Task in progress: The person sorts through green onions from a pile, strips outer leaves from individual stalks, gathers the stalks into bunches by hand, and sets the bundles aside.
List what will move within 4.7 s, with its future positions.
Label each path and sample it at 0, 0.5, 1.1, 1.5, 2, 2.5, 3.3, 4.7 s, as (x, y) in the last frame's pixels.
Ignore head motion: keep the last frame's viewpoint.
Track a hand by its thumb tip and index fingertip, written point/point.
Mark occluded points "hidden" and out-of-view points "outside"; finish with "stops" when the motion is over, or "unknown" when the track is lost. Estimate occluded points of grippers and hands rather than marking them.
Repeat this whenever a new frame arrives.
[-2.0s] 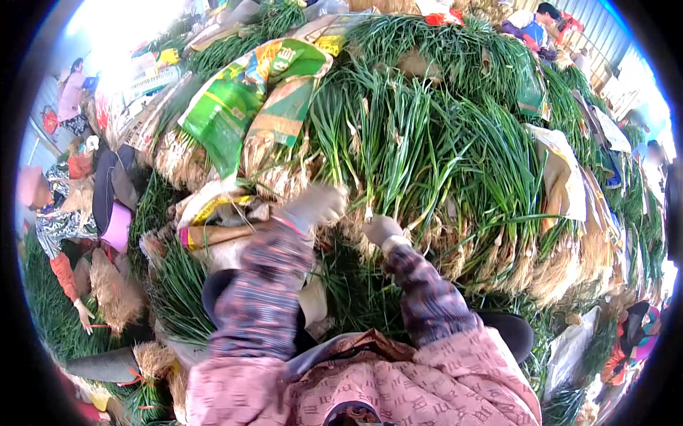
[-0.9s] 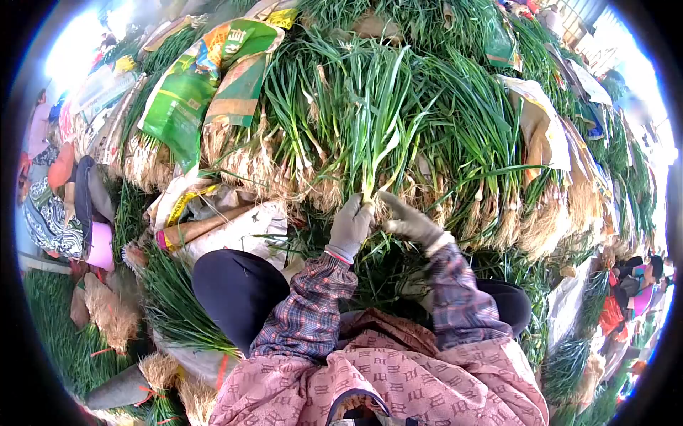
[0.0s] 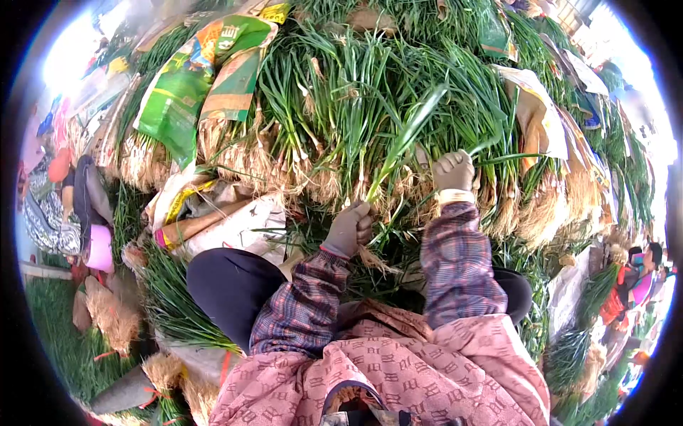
bunch of green onions: (392, 162) (396, 150) (321, 123) (356, 136) (353, 135) (352, 140) (308, 126) (277, 147)
left hand: (368, 203)/(373, 210) (372, 199)/(381, 211) (341, 172)/(347, 169) (359, 175)/(363, 177) (362, 179)/(368, 187) (353, 180)/(368, 193) (317, 167)/(336, 174) (292, 162)/(303, 170)
right hand: (425, 172)/(431, 181) (392, 155)/(392, 161) (381, 172)/(397, 186) (375, 160)/(377, 167) (365, 146)/(376, 150) (441, 130)/(435, 142) (456, 161)/(446, 169) (374, 127)/(371, 139)

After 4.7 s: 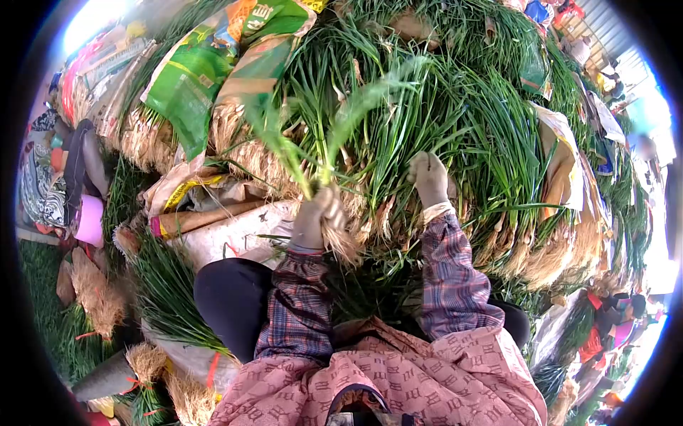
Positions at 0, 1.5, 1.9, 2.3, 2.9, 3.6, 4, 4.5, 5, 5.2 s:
bunch of green onions: (312, 165) (299, 147) (312, 141) (340, 126) (365, 163) (376, 193) (367, 193) (367, 196) (375, 193) (377, 190)
green onion stalk: hidden (395, 85) (398, 75) (408, 94) (412, 172) hidden hidden hidden hidden hidden
green onion stalk: hidden hidden hidden hidden hidden (456, 177) (451, 190) (434, 201) (396, 191) (414, 180)
left hand: (327, 186)/(338, 196) (308, 175)/(324, 183) (335, 163)/(348, 164) (382, 144)/(393, 148) (394, 205)/(400, 209) (392, 231)/(396, 241) (393, 233)/(393, 232) (388, 233)/(390, 228) (387, 235)/(395, 242) (386, 236)/(387, 249)
right hand: (415, 155)/(409, 167) (388, 89)/(395, 95) (400, 89)/(405, 90) (411, 114)/(418, 119) (413, 159)/(404, 169) (459, 202)/(447, 212) (452, 190)/(438, 189) (440, 203)/(435, 210) (408, 184)/(393, 190) (416, 196)/(418, 201)

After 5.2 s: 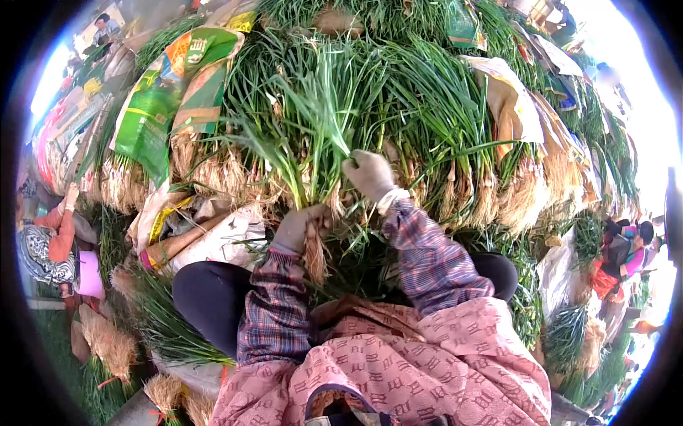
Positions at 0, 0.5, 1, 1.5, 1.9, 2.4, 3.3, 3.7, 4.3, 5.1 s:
bunch of green onions: (304, 165) (289, 161) (290, 178) (266, 186) (269, 181) (299, 146) (272, 164) (285, 157) (290, 161) (301, 169)
green onion stalk: hidden hidden hidden hidden hidden hidden (336, 152) (391, 124) (377, 124) (330, 167)
left hand: (323, 204)/(329, 216) (297, 198)/(305, 195) (298, 206)/(306, 211) (288, 205)/(295, 210) (287, 197)/(297, 201) (319, 175)/(322, 172) (290, 186)/(299, 190) (309, 180)/(316, 186) (321, 190)/(330, 196) (321, 200)/(331, 204)
right hand: (347, 164)/(352, 169) (484, 260)/(482, 255) (346, 246)/(344, 240) (464, 313)/(460, 305) (491, 359)/(485, 350) (521, 341)/(512, 328) (318, 203)/(326, 202) (404, 171)/(413, 163) (374, 141)/(379, 146) (357, 167)/(355, 183)

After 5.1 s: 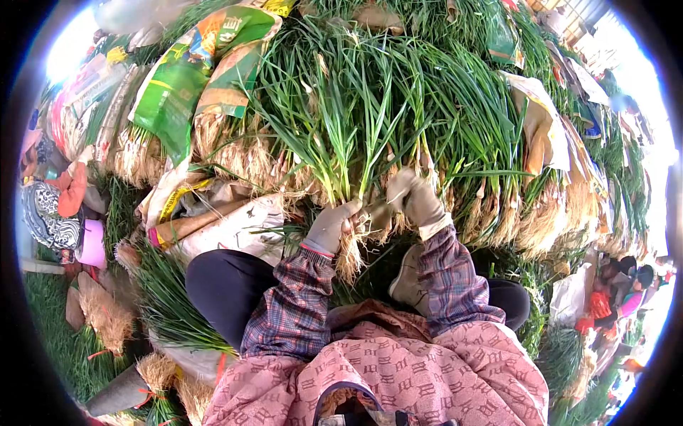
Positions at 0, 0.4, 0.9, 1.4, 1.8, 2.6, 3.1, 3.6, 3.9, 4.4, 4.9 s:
bunch of green onions: (337, 168) (339, 166) (333, 152) (346, 167) (354, 164) (251, 130) (336, 159) (348, 154) (316, 149) (327, 156) (327, 151)
green onion stalk: hidden hidden hidden hidden hidden (382, 122) (383, 137) (378, 141) (329, 125) hidden hidden
green onion stalk: hidden hidden hidden hidden hidden hidden hidden hidden hidden (381, 137) (359, 142)
left hand: (356, 203)/(364, 208) (355, 205)/(359, 208) (354, 190)/(365, 199) (372, 207)/(373, 211) (371, 202)/(376, 207) (257, 160)/(260, 133) (363, 188)/(372, 193) (368, 191)/(375, 197) (330, 187)/(340, 193) (360, 194)/(367, 191) (345, 186)/(344, 203)
right hand: (397, 174)/(392, 190) (393, 158)/(392, 170) (412, 150)/(414, 157) (371, 215)/(389, 219) (386, 160)/(387, 166) (408, 263)/(412, 253) (386, 184)/(400, 195) (382, 153)/(377, 156) (434, 149)/(425, 151) (380, 150)/(390, 154) (415, 139)/(406, 135)

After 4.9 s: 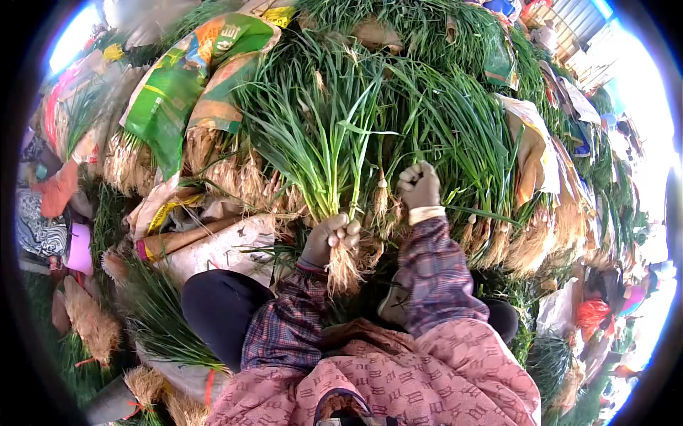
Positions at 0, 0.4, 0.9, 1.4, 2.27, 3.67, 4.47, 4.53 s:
bunch of green onions: (326, 179) (324, 183) (312, 179) (309, 174) (325, 182) (338, 181) stops
green onion stalk: (359, 170) (358, 178) (336, 169) hidden hidden hidden hidden hidden
green onion stalk: (381, 154) (381, 154) (381, 154) (383, 154) (360, 175) hidden hidden hidden
left hand: (342, 216)/(341, 232) (340, 214)/(347, 228) (320, 216)/(337, 218) (337, 202)/(345, 202) (344, 217)/(348, 222) (357, 215)/(362, 227) (349, 213)/(365, 210) (347, 214)/(362, 211)
right hand: (412, 167)/(403, 162) (367, 232)/(362, 218) (386, 224)/(380, 219) (381, 188)/(389, 188) (412, 151)/(406, 152) (391, 184)/(393, 180) (385, 180)/(372, 177) (372, 182)/(350, 176)

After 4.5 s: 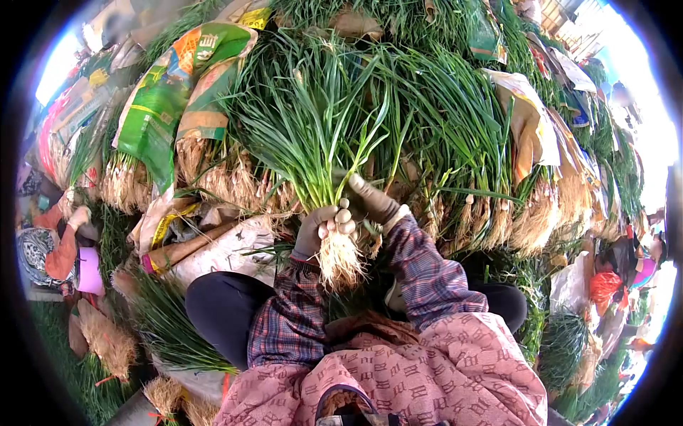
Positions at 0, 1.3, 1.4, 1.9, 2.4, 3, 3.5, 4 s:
bunch of green onions: (319, 170) (331, 181) (331, 182) (315, 177) (325, 183) (323, 182) (323, 177) (314, 178)
green onion stalk: hidden hidden hidden (394, 151) (353, 176) hidden hidden hidden
left hand: (332, 208)/(347, 202) (357, 222)/(364, 228) (360, 226)/(365, 234) (338, 220)/(346, 223) (346, 220)/(354, 225) (345, 223)/(356, 226) (355, 227)/(357, 222) (339, 228)/(348, 222)
right hand: (354, 172)/(335, 168) (381, 168)/(371, 174) (377, 166)/(364, 175) (381, 169)/(387, 166) (350, 209)/(355, 207) (417, 162)/(412, 159) (359, 162)/(368, 167) (392, 262)/(390, 266)

